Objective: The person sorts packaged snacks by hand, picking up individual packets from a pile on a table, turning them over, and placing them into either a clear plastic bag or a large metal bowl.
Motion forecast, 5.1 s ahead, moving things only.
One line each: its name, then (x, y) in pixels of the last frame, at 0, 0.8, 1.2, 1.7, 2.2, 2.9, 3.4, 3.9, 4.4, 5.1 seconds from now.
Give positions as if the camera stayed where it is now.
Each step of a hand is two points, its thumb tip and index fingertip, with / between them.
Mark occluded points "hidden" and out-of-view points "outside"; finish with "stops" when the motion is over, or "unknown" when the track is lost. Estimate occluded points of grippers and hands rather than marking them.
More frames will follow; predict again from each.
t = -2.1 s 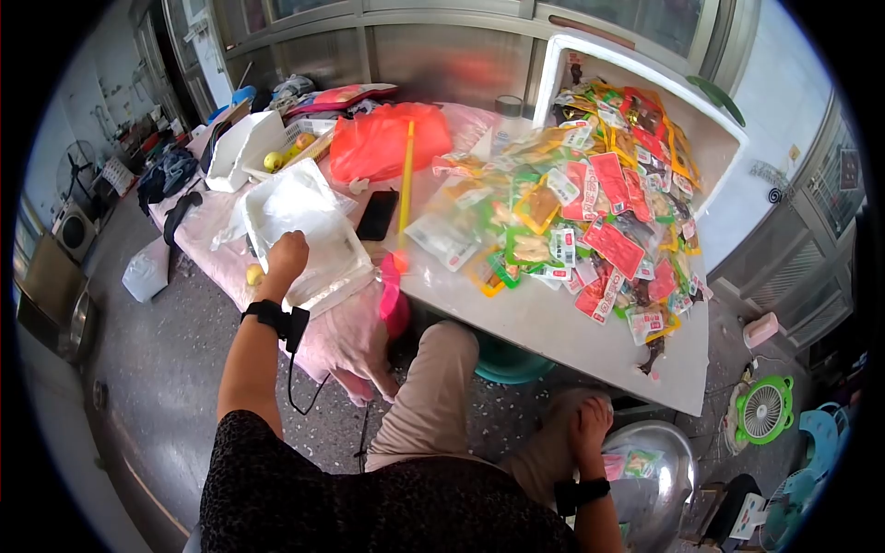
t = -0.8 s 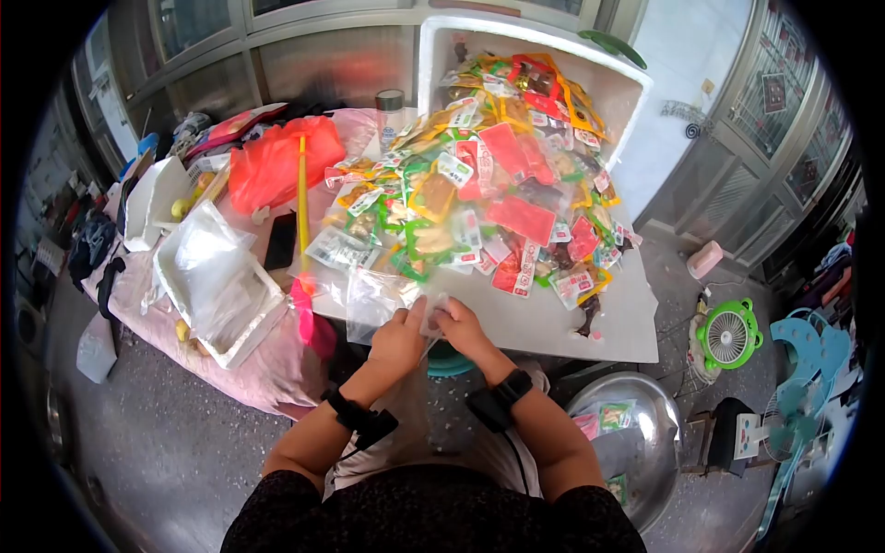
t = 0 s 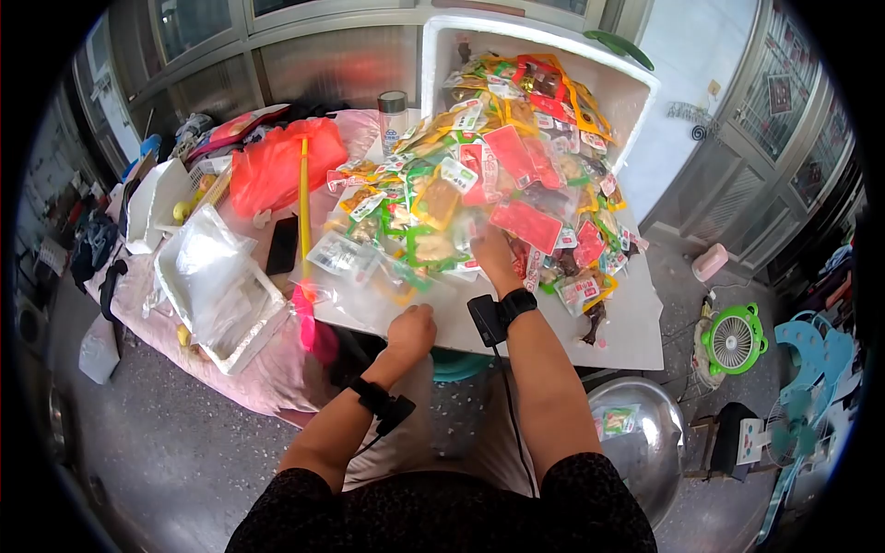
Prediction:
clear plastic bag: (386, 290) (411, 299) (420, 303) (424, 305) (425, 303) (424, 301) (424, 303) (426, 309) stops
green snack packet: (445, 243) (495, 325) (462, 322) (454, 308) (441, 306) (440, 305) (438, 306) (436, 308) (426, 303) (435, 302)
green snack packet: hidden hidden hidden hidden hidden (487, 267) (507, 336) (488, 339) (447, 334) (417, 322)
left hand: (428, 321)/(428, 315) (449, 318)/(448, 312) (457, 332)/(454, 326) (456, 338)/(458, 328) (461, 342)/(463, 332) (462, 343)/(464, 334) (458, 336)/(457, 332) (469, 336)/(466, 333) (464, 348)/(465, 345) (455, 349)/(456, 342)
right hand: (475, 239)/(482, 232) (528, 326)/(527, 323) (489, 333)/(488, 332) (482, 327)/(481, 331) (491, 304)/(491, 302) (513, 266)/(511, 257) (542, 334)/(539, 329) (513, 327)/(510, 320) (485, 340)/(484, 343) (549, 287)/(550, 281)

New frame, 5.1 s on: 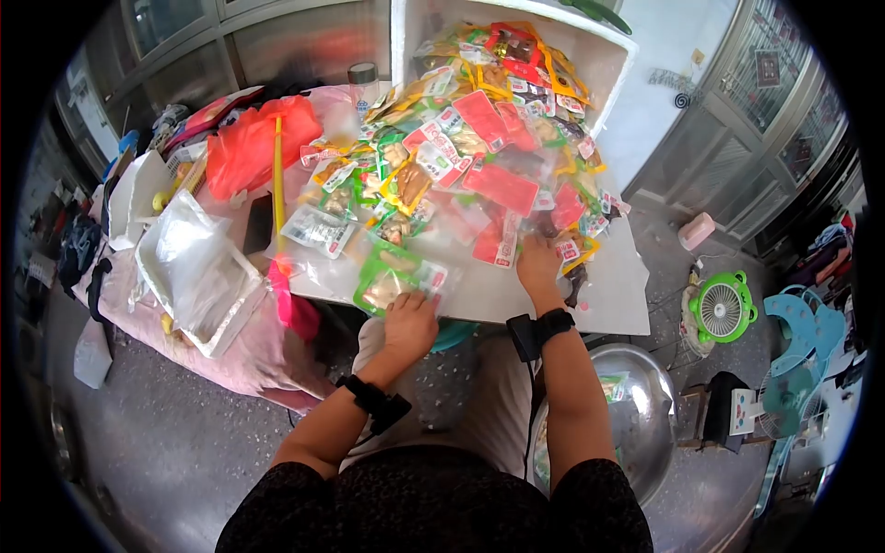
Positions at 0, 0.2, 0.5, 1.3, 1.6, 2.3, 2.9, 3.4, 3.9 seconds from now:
green snack packet: (390, 289) (389, 290) (389, 290) (387, 293) (384, 294) (380, 294) (376, 293) (373, 297) (371, 300)
green snack packet: hidden hidden hidden (494, 303) (473, 313) (474, 321) (449, 299) (417, 285) (396, 273)
right hand: (526, 249)/(527, 244) (527, 245)/(528, 240) (536, 246)/(536, 245) (536, 295)/(531, 294) (510, 303)/(503, 302) (508, 298)/(507, 297) (481, 299)/(478, 293) (450, 307)/(451, 298) (445, 288)/(446, 284)

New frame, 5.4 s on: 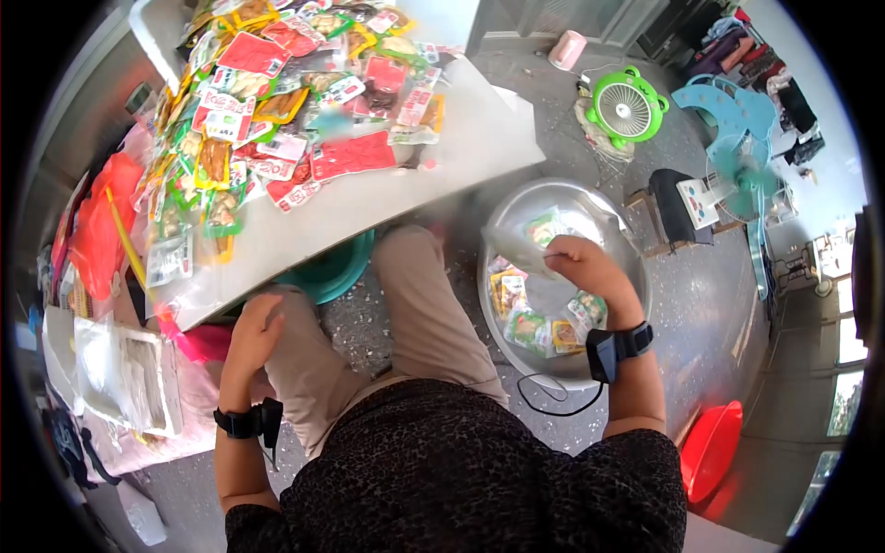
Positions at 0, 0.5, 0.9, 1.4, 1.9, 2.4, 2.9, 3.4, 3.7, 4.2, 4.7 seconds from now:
clear plastic bag: (520, 253) (592, 302) (590, 269) stops
clear plastic bag: hidden hidden hidden hidden (97, 380) (100, 378) (101, 377) (202, 267) (216, 270) (245, 254) (242, 234)
left hand: (279, 320)/(277, 301) (274, 334)/(274, 321) (261, 341)/(261, 328) (201, 348)/(194, 337) (128, 394)/(111, 391) (114, 382)/(115, 384) (103, 373)/(108, 375) (260, 290)/(258, 294) (265, 283)/(261, 288) (243, 268)/(240, 278) (278, 260)/(274, 249)
right hand: (550, 262)/(551, 259) (572, 302)/(571, 300) (650, 305)/(649, 303) (574, 258)/(572, 252) (401, 270)/(391, 259) (396, 277)/(386, 270) (393, 277)/(382, 270) (273, 277)/(276, 271) (275, 261)/(275, 267) (288, 251)/(290, 255) (329, 185)/(323, 147)

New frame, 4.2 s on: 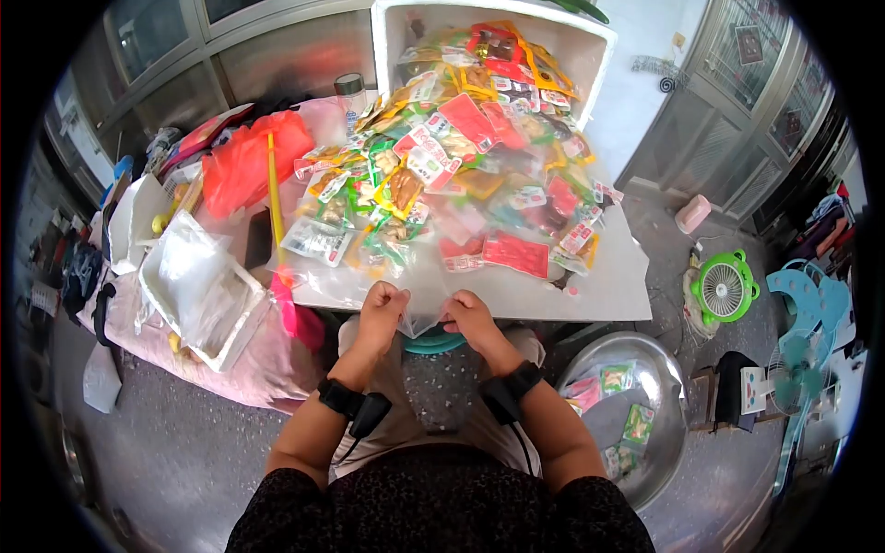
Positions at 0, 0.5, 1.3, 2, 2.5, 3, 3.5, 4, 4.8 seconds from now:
clear plastic bag: (412, 285) (410, 266) (412, 282) (417, 279) (404, 275) (398, 272) (394, 275) (403, 279) (415, 283)
red snack packet: (514, 253) (518, 255) (492, 289) (454, 286) (406, 278) (407, 275) (409, 275) (410, 280) (420, 273)
red snack packet: (463, 254) (463, 254) (463, 254) (463, 254) (463, 254) (479, 250) (474, 254) (510, 278) (433, 302)
left hand: (405, 295)/(399, 301) (428, 304)/(427, 292) (446, 298)/(442, 295) (454, 304)/(455, 289) (439, 303)/(441, 292) (440, 298)/(445, 288) (434, 299)/(436, 296) (438, 294)/(439, 286) (457, 306)/(464, 295)
right hand: (443, 302)/(442, 305) (494, 268)/(503, 236) (508, 289)/(511, 270) (482, 300)/(479, 295) (449, 306)/(450, 304) (503, 243)/(512, 226) (495, 232)/(491, 232) (549, 268)/(543, 265) (466, 305)/(463, 303)

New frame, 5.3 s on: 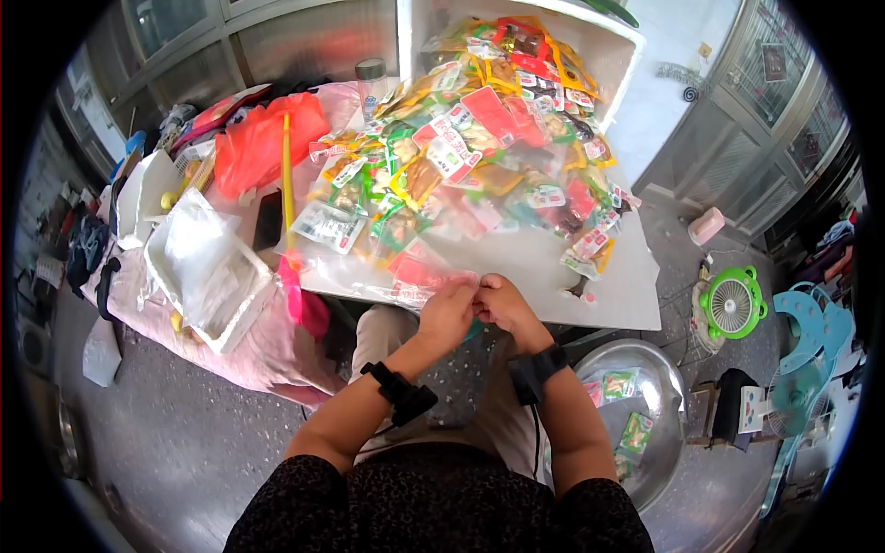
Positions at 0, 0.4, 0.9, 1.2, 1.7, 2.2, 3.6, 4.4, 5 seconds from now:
clear plastic bag: (426, 274) (419, 278) (419, 277) (418, 277) (415, 276) (419, 276) (412, 266) (472, 281) (587, 387)
red snack packet: (429, 283) (414, 282) (411, 281) (411, 281) (413, 283) (406, 282) hidden hidden hidden
red snack packet: hidden (457, 213) (478, 225) (520, 268) (497, 316) (448, 275) hidden hidden hidden
left hand: (471, 301)/(474, 292) (461, 310)/(464, 302) (459, 310)/(463, 298) (455, 311)/(456, 301) (452, 305)/(452, 301) (460, 315)/(459, 308) (437, 298)/(449, 280) (528, 281)/(534, 274) (467, 315)/(475, 308)
right hand: (474, 291)/(469, 290) (492, 251)/(496, 246) (496, 234)/(497, 224) (544, 292)/(546, 286) (524, 335)/(526, 327) (469, 307)/(464, 303) (504, 280)/(502, 273) (578, 316)/(580, 303) (637, 404)/(637, 403)

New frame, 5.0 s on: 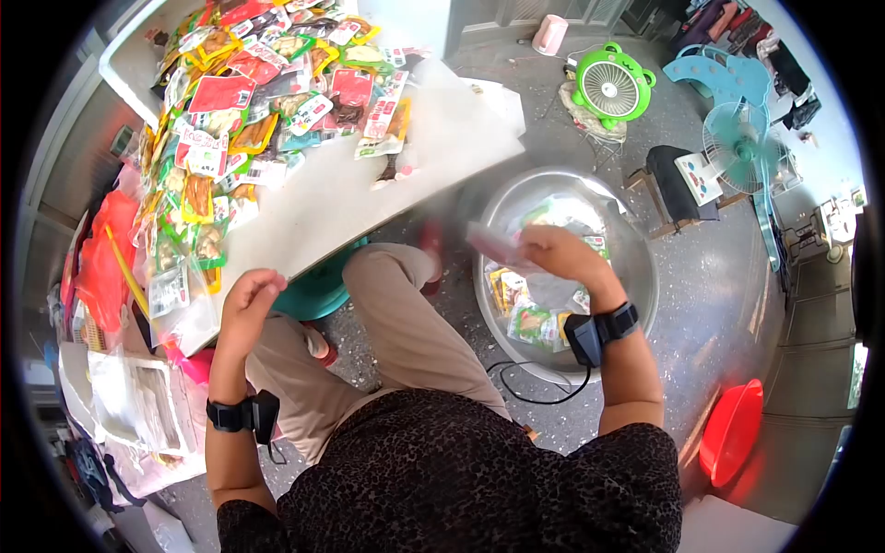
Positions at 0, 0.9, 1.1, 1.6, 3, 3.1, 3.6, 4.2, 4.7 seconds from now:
clear plastic bag: (501, 247) (584, 222) (575, 224) stops
clear plastic bag: (133, 398) (133, 398) (133, 398) (133, 398) (133, 398) (133, 398) (126, 391) (128, 398) (212, 292)
left hand: (271, 288)/(276, 275) (273, 337)/(275, 331) (263, 349)/(264, 341) (236, 404)/(238, 398) (226, 402)/(228, 397) (212, 403)/(212, 398) (132, 405)/(129, 402) (117, 406)/(120, 411) (220, 314)/(218, 320)
right hand: (527, 251)/(529, 249) (567, 213)/(566, 212) (499, 235)/(497, 234) (446, 305)/(449, 307) (452, 323)/(446, 327) (451, 319)/(441, 321) (459, 288)/(461, 286) (442, 274)/(440, 264) (261, 289)/(262, 282)

